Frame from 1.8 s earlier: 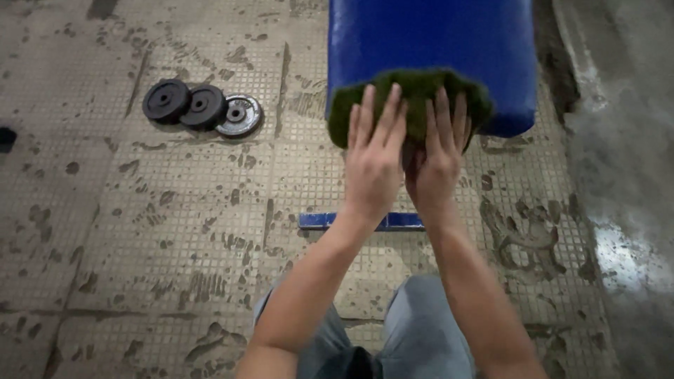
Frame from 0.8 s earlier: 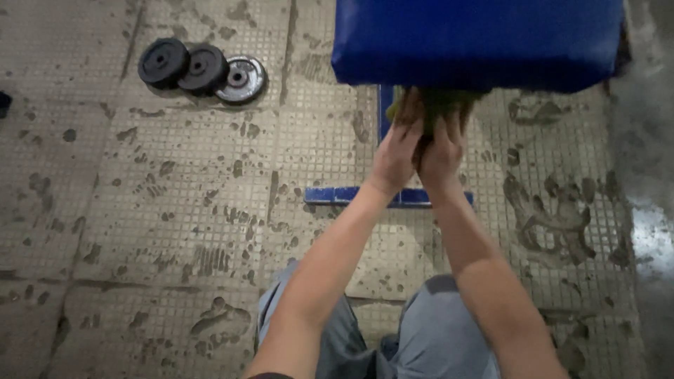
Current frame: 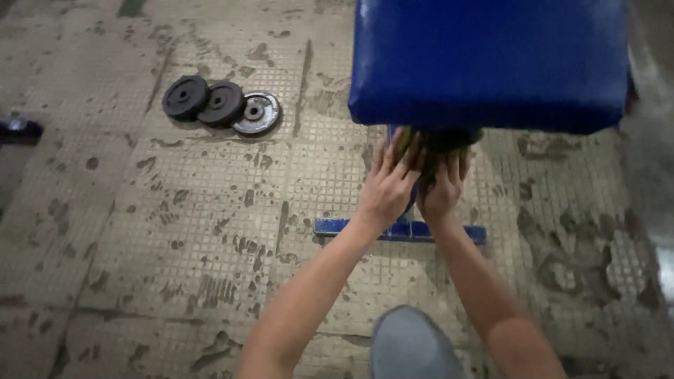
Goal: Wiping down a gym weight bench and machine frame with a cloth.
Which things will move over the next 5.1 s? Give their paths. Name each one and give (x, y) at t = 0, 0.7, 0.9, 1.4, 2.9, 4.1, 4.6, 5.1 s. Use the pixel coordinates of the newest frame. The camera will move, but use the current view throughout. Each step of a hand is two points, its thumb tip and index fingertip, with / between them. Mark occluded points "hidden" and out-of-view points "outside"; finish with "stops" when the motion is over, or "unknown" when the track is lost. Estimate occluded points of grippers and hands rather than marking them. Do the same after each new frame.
green cloth: (436, 144) (444, 152) (440, 150) (426, 156) (432, 148) (430, 149) (420, 177) (414, 182)
left hand: (410, 174)/(424, 151) (430, 174)/(436, 156) (424, 172)/(435, 153) (417, 175)/(423, 161) (426, 171)/(432, 150) (421, 177)/(427, 154) (415, 198)/(420, 176) (403, 203)/(414, 187)
right hand: (421, 161)/(435, 146) (426, 165)/(445, 150) (427, 162)/(447, 146) (421, 169)/(431, 154) (440, 168)/(444, 147) (432, 168)/(437, 149) (422, 188)/(419, 174) (423, 200)/(418, 189)

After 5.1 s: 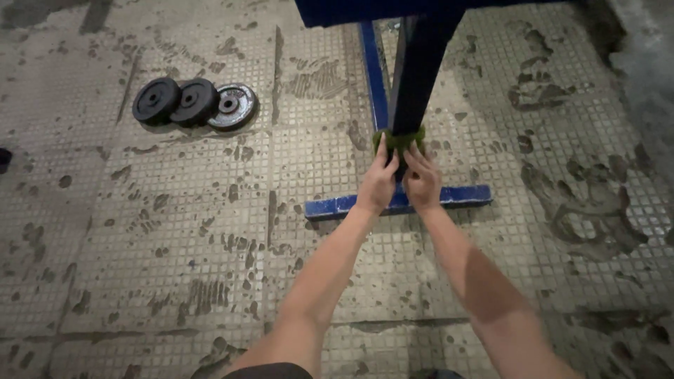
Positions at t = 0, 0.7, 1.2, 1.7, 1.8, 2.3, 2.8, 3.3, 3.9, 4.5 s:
green cloth: (399, 142) (395, 168) (390, 188) (393, 197) (389, 196) (374, 201) (366, 203) (349, 206) (321, 205) (325, 203)
left hand: (389, 170)/(400, 148) (382, 189)/(392, 173) (385, 200)/(387, 186) (398, 211)/(395, 196) (390, 214)/(388, 198) (380, 221)/(379, 202) (374, 221)/(375, 200) (347, 227)/(351, 207) (319, 229)/(324, 209) (327, 226)/(331, 207)
right hand: (413, 163)/(405, 150) (407, 187)/(400, 175) (401, 209)/(392, 187) (404, 215)/(405, 195) (397, 218)/(394, 203) (388, 220)/(387, 201) (386, 219)/(383, 199) (364, 226)/(360, 204) (336, 229)/(330, 209) (336, 217)/(336, 206)

